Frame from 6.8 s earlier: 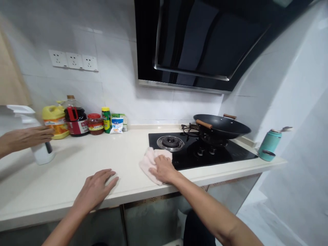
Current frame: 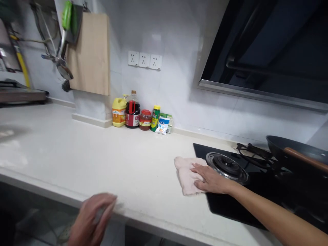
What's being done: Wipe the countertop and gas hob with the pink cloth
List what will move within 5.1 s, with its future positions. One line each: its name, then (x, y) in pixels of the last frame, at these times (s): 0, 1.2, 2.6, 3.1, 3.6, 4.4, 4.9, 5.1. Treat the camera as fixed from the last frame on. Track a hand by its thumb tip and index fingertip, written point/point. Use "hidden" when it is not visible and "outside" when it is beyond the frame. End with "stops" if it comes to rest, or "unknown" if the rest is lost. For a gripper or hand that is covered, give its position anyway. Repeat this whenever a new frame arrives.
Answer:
pink cloth: (191, 175) (122, 173) (172, 166) (181, 141) (195, 147) (224, 212) (189, 219) (146, 202)
right hand: (194, 184)/(190, 170) (103, 189)/(108, 169) (281, 243)/(274, 225) unknown

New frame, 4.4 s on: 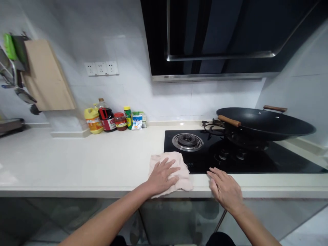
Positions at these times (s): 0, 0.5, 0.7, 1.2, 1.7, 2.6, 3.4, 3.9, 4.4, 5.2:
pink cloth: (170, 174) (145, 184) (117, 183) (79, 183) (184, 189) (145, 187) (139, 186) (202, 184) (178, 185) (267, 180)
left hand: (178, 179)/(180, 170) (149, 196)/(150, 181) (118, 195)/(119, 172) (80, 196)/(82, 178) (186, 203)/(188, 180) (140, 201)/(143, 181) (134, 199)/(140, 179) (206, 193)/(207, 180) (148, 168)/(147, 164) (148, 170)/(146, 168)
right hand: (212, 179)/(207, 172) (214, 182)/(210, 174) (214, 182)/(210, 175) (216, 182)/(210, 177) (217, 189)/(212, 180) (216, 190)/(215, 179) (216, 187)/(214, 179) (201, 208)/(205, 186) (165, 200)/(161, 176) (264, 182)/(262, 172)

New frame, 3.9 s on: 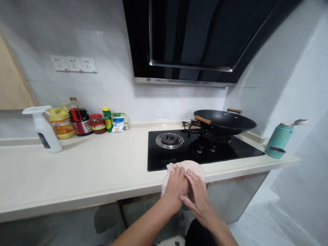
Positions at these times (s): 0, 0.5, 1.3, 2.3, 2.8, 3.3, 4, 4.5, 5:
pink cloth: (183, 176) (163, 182) (231, 166) (224, 162) (183, 151) (182, 153) (153, 177) (222, 168) (167, 176)
left hand: (188, 184)/(188, 172) (133, 169)/(131, 165) (133, 171)/(130, 170) (131, 170)/(131, 169) (130, 171)/(130, 170) (129, 170)/(130, 170) (125, 167)/(126, 169) stops
right hand: (183, 197)/(186, 176) (151, 198)/(147, 175) (229, 168)/(227, 160) (217, 157)/(219, 157) (177, 148)/(179, 147) (171, 151)/(178, 144) (142, 181)/(143, 171) (216, 164)/(221, 164) (157, 183)/(163, 177)

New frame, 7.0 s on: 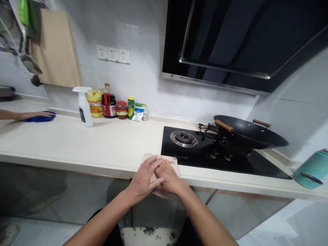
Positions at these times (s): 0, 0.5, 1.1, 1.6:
pink cloth: (160, 174) (167, 176) (146, 175) (68, 167)
left hand: (160, 179)/(160, 162) (178, 191)/(178, 172) (149, 190)/(153, 171) (67, 179)/(71, 157)
right hand: (150, 189)/(148, 168) (204, 167)/(201, 164) (203, 170)/(202, 165) (202, 171)/(201, 165)

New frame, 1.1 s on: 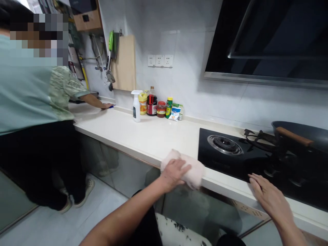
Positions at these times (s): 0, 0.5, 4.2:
pink cloth: (183, 169) (127, 147) (188, 142)
left hand: (185, 183)/(189, 166) (126, 156)/(128, 140) (200, 143)/(196, 138)

